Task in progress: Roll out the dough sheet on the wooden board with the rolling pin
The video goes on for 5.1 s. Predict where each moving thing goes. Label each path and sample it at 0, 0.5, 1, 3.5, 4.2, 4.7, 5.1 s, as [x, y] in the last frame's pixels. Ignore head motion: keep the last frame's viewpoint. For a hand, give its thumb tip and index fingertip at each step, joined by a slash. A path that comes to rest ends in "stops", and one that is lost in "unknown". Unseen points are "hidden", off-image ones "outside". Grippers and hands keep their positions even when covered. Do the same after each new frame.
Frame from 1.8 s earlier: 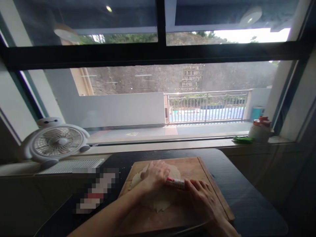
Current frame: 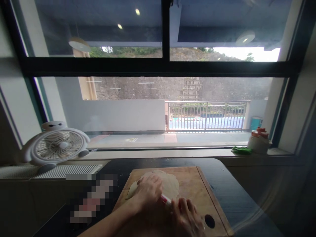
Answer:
wooden rolling pin with red and white label: [167, 201] [170, 192] [163, 211] [140, 213] [133, 212] [149, 197] [153, 193]
left hand: [162, 186]/[164, 182] [168, 176]/[166, 171] [155, 199]/[159, 189] unknown
right hand: [177, 211]/[173, 202] [180, 190]/[178, 196] [174, 202]/[175, 210] [133, 191]/[135, 178] [130, 184]/[133, 181] [159, 197]/[161, 196] [159, 196]/[162, 198]

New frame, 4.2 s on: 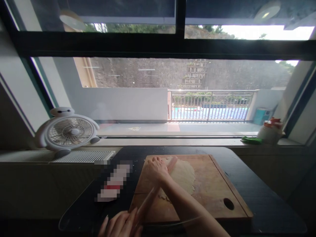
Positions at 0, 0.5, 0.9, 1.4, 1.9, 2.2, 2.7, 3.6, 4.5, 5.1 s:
wooden rolling pin with red and white label: [154, 192] [170, 180] [172, 177] [172, 179] [169, 194] [170, 193] [169, 189] [170, 182] [171, 177] [169, 167]
right hand: [148, 169]/[150, 166] [180, 181]/[181, 180] [180, 180]/[182, 182] [180, 183]/[180, 185] [179, 203]/[174, 195] [177, 197]/[176, 197] [179, 185]/[179, 191] [180, 170]/[182, 176] [182, 163]/[182, 168] [178, 156]/[179, 158]

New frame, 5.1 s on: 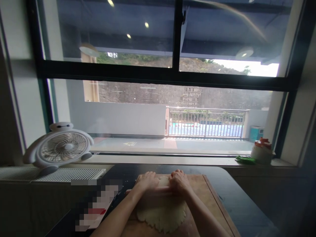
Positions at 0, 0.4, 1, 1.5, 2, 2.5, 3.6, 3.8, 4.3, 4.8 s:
wooden rolling pin with red and white label: [161, 190] [160, 192] [161, 195] [162, 196] [162, 192] [162, 196] [162, 196] [161, 195] [161, 191] [162, 194]
left hand: [158, 179]/[156, 177] [158, 179]/[156, 179] [160, 184]/[158, 178] [158, 180]/[156, 184] [157, 176]/[155, 179] [157, 182]/[155, 184] [155, 180]/[154, 184] [155, 180]/[153, 184] [156, 174]/[153, 177] [154, 179]/[153, 182]
right hand: [171, 176]/[172, 179] [171, 178]/[173, 179] [174, 181]/[175, 184] [176, 178]/[177, 180] [176, 175]/[176, 177] [177, 180]/[177, 185] [176, 179]/[178, 182] [176, 179]/[178, 182] [176, 173]/[177, 175] [177, 178]/[178, 180]

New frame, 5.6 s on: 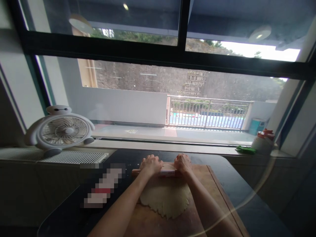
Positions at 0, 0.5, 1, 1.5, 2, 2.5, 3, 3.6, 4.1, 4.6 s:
wooden rolling pin with red and white label: [164, 173] [164, 172] [164, 177] [164, 169] [164, 174] [164, 175] [163, 169] [165, 182] [166, 180] [166, 189]
left hand: [162, 161]/[158, 162] [160, 160]/[157, 162] [162, 168]/[159, 169] [161, 156]/[158, 158] [160, 164]/[157, 166] [161, 165]/[157, 167] [160, 158]/[157, 160] [160, 179]/[160, 179] [160, 167]/[159, 166] [158, 180]/[160, 177]
right hand: [177, 158]/[177, 159] [176, 157]/[175, 159] [176, 163]/[177, 167] [174, 154]/[174, 155] [175, 163]/[176, 165] [175, 164]/[176, 167] [174, 157]/[174, 159] [176, 180]/[176, 183] [180, 169]/[180, 173] [180, 182]/[181, 187]

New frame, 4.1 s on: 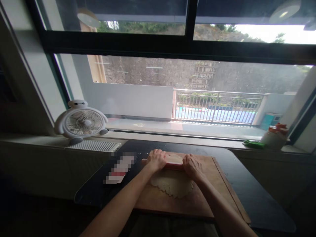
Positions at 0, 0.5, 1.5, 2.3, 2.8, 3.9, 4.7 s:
wooden rolling pin with red and white label: [172, 167] [172, 174] [167, 178] [166, 178] [161, 171] [162, 178] [153, 176]
left hand: [167, 155]/[166, 155] [165, 165]/[167, 164] [160, 180]/[164, 172] [163, 180]/[165, 172] [157, 181]/[158, 172] [155, 192]/[157, 179] [147, 189]/[148, 177]
right hand: [185, 157]/[185, 161] [185, 168]/[186, 173] [183, 168]/[183, 173] [176, 160]/[177, 168] [165, 150]/[166, 155] [167, 159]/[168, 164] [159, 155]/[160, 160]

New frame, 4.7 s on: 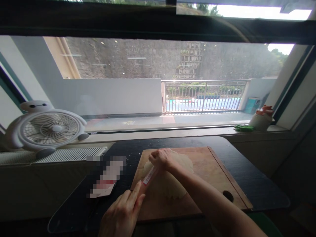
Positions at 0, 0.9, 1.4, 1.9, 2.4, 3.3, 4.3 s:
wooden rolling pin with red and white label: [148, 179] [153, 176] [161, 186] [154, 176] [163, 188] [166, 190] [161, 176]
left hand: [142, 197]/[142, 182] [148, 190]/[147, 178] [156, 206]/[158, 189] [148, 190]/[147, 178] [155, 207]/[158, 190] [155, 211]/[158, 194] [147, 192]/[149, 181]
right hand: [152, 155]/[155, 160] [158, 150]/[160, 155] [169, 160]/[173, 166] [158, 150]/[160, 155] [169, 158]/[172, 165] [176, 162]/[179, 169] [172, 152]/[172, 156]

